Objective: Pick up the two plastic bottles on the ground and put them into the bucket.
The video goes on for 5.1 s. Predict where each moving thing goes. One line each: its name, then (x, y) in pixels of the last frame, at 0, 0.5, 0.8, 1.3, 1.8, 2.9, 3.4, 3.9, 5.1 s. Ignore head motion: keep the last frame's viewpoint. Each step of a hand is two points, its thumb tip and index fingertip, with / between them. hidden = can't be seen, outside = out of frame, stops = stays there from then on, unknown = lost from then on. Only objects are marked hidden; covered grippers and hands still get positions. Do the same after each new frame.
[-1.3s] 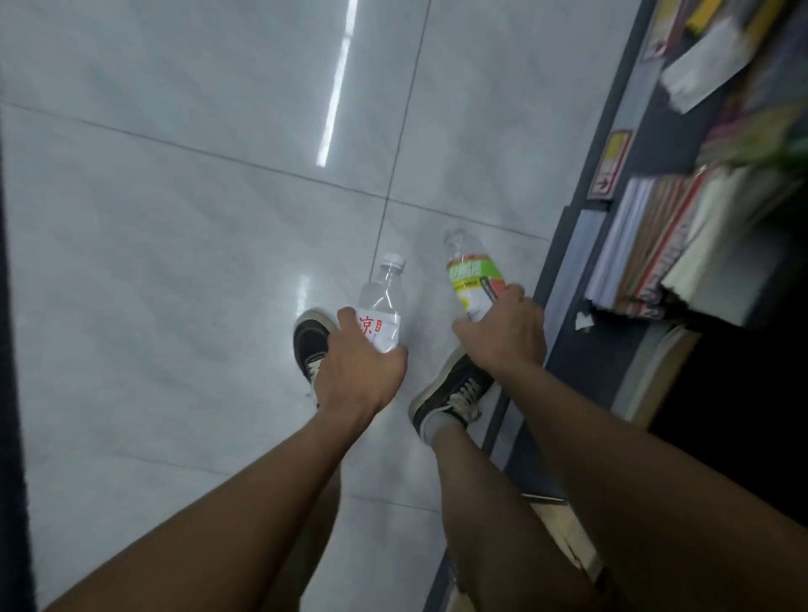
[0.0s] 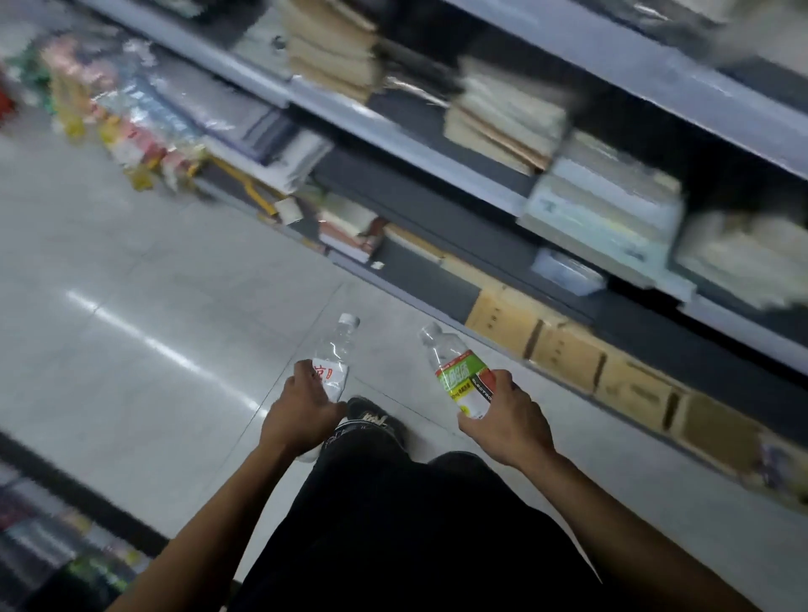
clear plastic bottle with white and red label: (328, 375) (563, 473) (645, 543) outside outside outside outside outside outside
clear plastic bottle with green and yellow label: (466, 381) outside outside outside outside outside outside outside outside
left hand: (360, 409)/(327, 377) (555, 513)/(557, 451) (625, 579)/(647, 527) outside outside outside outside outside outside
right hand: (463, 420)/(497, 389) outside outside outside outside outside outside outside outside

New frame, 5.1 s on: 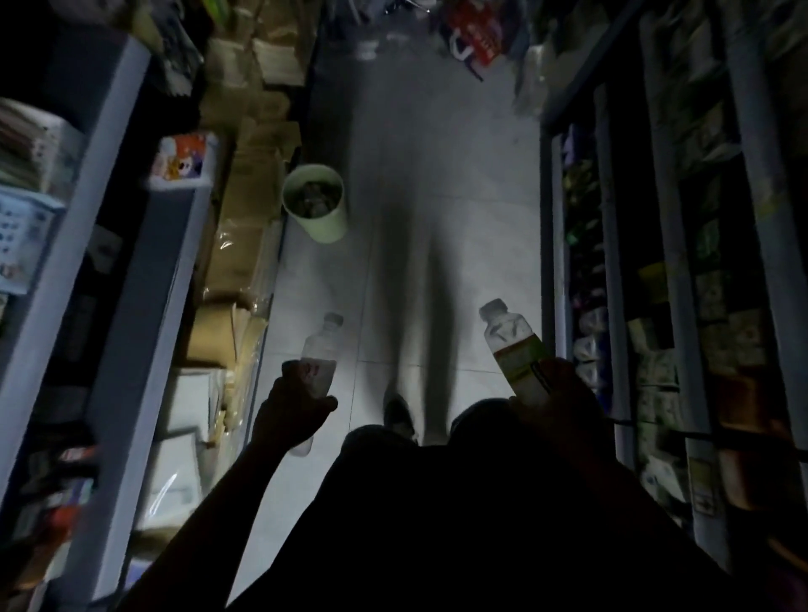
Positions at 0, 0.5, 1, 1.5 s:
clear plastic bottle with white and red label: (316, 376) (347, 214) (315, 165) (285, 142)
clear plastic bottle with green and yellow label: (523, 365) (527, 202) (429, 69) (353, 96)
left hand: (336, 402)/(300, 369) (367, 230)/(332, 211) (342, 164)/(307, 174) (294, 137)/(280, 149)
right hand: (506, 399)/(542, 364) (512, 219)/(538, 198) (426, 96)/(441, 73) (349, 102)/(362, 102)

